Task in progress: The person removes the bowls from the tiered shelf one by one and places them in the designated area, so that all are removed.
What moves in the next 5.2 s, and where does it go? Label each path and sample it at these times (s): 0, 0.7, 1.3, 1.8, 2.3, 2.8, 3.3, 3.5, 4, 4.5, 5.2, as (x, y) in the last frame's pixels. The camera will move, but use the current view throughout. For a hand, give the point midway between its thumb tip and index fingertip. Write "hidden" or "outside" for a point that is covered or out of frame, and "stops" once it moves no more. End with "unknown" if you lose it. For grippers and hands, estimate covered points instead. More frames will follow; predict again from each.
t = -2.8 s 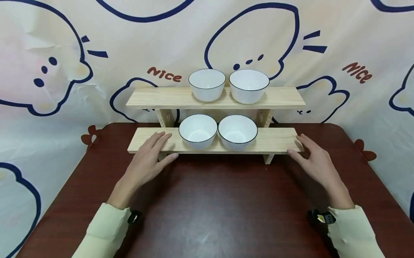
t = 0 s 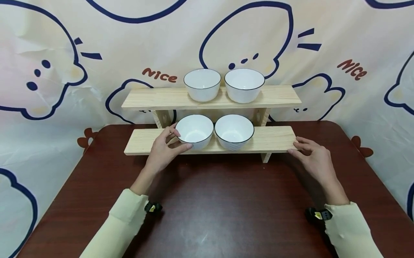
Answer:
white bowl with black rim: (194, 132) (191, 136) (191, 142) (198, 150) (210, 158) (226, 165) (234, 165) (238, 165) (246, 164) (252, 165) (260, 170)
left hand: (180, 141) (176, 146) (175, 153) (179, 161) (190, 168) (205, 173) (213, 172) (216, 172) (224, 173) (230, 173) (238, 178)

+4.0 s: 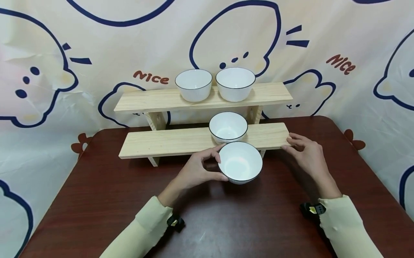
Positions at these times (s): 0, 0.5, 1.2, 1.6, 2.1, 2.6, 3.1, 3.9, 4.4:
white bowl with black rim: (240, 163) (245, 163) (253, 167) (260, 169) (265, 171) (270, 174) stops
left hand: (218, 172) (224, 172) (232, 176) (238, 178) (244, 179) (249, 182) (250, 183) (252, 183) (245, 176)

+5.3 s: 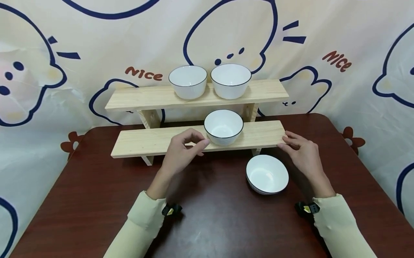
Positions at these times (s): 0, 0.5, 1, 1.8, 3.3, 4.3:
white bowl with black rim: (224, 128) (224, 128) (224, 128) (223, 126) (217, 143) (219, 160)
left hand: (204, 142) (201, 132) (207, 131) (210, 136) (201, 154) (200, 172)

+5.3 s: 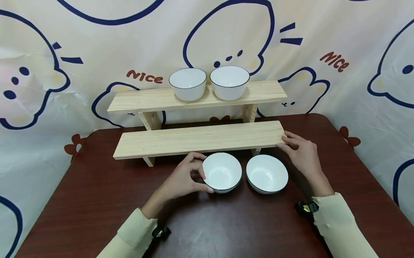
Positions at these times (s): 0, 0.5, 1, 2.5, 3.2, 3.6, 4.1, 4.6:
left hand: (203, 185) (205, 188) (207, 189) (195, 161) (185, 136) (178, 122) (174, 107) (173, 94)

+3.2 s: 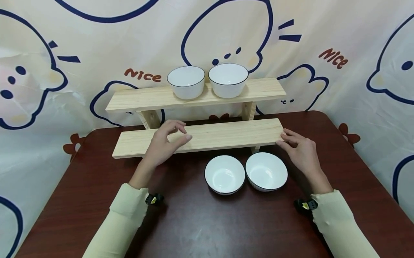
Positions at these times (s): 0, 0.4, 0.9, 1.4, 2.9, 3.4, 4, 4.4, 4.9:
white bowl with black rim: (186, 82) (186, 82) (186, 82) (186, 82) (186, 82) (185, 85) (183, 95) (182, 102) (182, 120)
left hand: (183, 134) (176, 121) (172, 106) (171, 92) (179, 87) (176, 90) (173, 102) (171, 112) (168, 132)

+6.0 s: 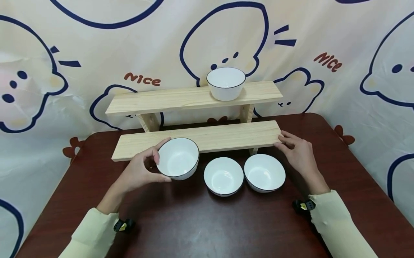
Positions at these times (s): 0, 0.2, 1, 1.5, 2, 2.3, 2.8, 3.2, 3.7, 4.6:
white bowl with black rim: (177, 158) (178, 160) (181, 173) (182, 176) stops
left hand: (160, 171) (160, 174) (162, 185) (163, 186) (166, 188) (168, 187) (170, 182) (170, 172) (170, 153) (182, 132)

